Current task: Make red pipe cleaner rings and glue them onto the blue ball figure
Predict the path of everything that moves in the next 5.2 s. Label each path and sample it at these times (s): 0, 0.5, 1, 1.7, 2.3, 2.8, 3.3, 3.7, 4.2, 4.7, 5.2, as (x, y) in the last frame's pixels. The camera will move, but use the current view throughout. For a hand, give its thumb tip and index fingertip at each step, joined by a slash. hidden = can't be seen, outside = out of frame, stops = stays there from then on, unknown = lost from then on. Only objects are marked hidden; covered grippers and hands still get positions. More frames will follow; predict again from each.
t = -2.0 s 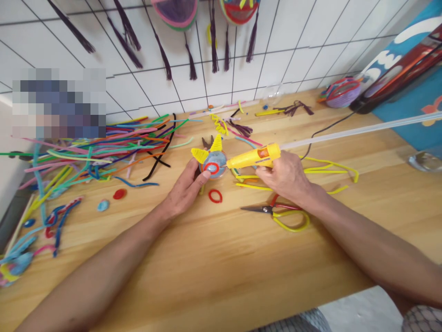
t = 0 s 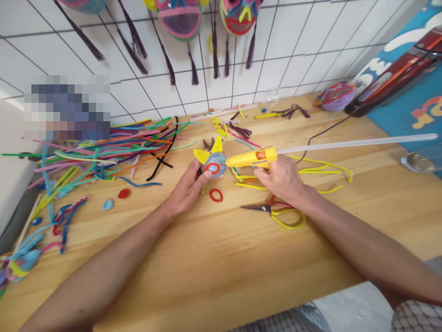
yellow hot glue gun: (256, 158) (276, 136) (301, 126) stops
left hand: (211, 172)/(208, 174) (213, 171)/(207, 174) (213, 171)/(205, 175) (212, 171)/(211, 170) (212, 172)/(211, 171) (213, 172)/(214, 165) (212, 172)/(215, 165) (212, 173)/(215, 166) (212, 172)/(214, 165) (213, 172)/(214, 167) (212, 172)/(212, 170)
right hand: (259, 166)/(259, 167) (269, 147)/(270, 148) (299, 136)/(304, 132) (217, 169)/(227, 153) (218, 167)/(225, 155) (218, 167)/(223, 155) (217, 168)/(221, 154) (218, 168)/(223, 156) (217, 167)/(217, 166) stops

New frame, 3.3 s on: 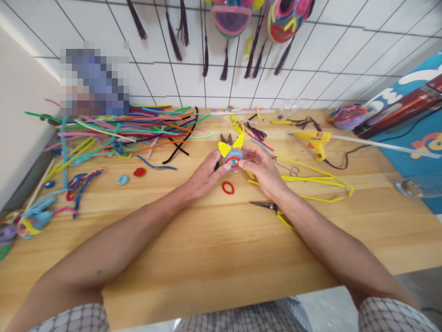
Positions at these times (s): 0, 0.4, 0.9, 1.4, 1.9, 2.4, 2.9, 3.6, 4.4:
right hand: (236, 162)/(240, 150) (236, 162)/(242, 152) (237, 161)/(236, 161) stops

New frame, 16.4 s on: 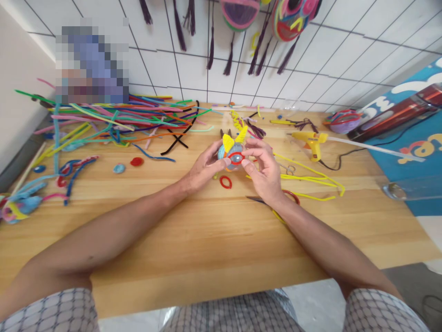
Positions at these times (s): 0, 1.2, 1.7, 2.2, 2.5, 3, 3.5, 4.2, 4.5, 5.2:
right hand: (242, 161)/(241, 155) (242, 161)/(241, 154) (242, 161)/(241, 155) (241, 161)/(240, 155) (241, 161)/(240, 155) (242, 161)/(241, 152) (250, 155)/(251, 149) (270, 144)/(255, 151) (264, 147)/(254, 151) (251, 159)/(246, 154)

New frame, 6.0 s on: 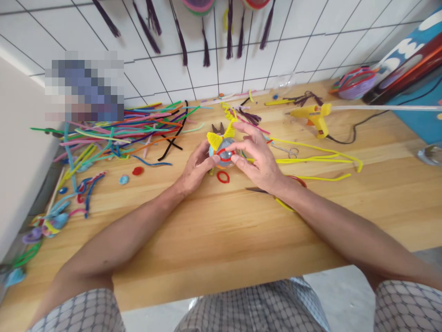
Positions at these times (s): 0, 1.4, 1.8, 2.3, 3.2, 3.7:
blue ball figure with yellow ears and red ring: (222, 150) (251, 238) (238, 188) (230, 185) stops
left hand: (217, 157)/(222, 141) (240, 255)/(241, 199) (228, 194)/(235, 172) (222, 191)/(230, 171) (227, 192)/(231, 172) (228, 194)/(231, 171)
right hand: (232, 158)/(224, 151) (271, 246)/(268, 217) (250, 191)/(247, 176) (243, 188)/(239, 175) (248, 187)/(241, 179) (245, 187)/(242, 180)

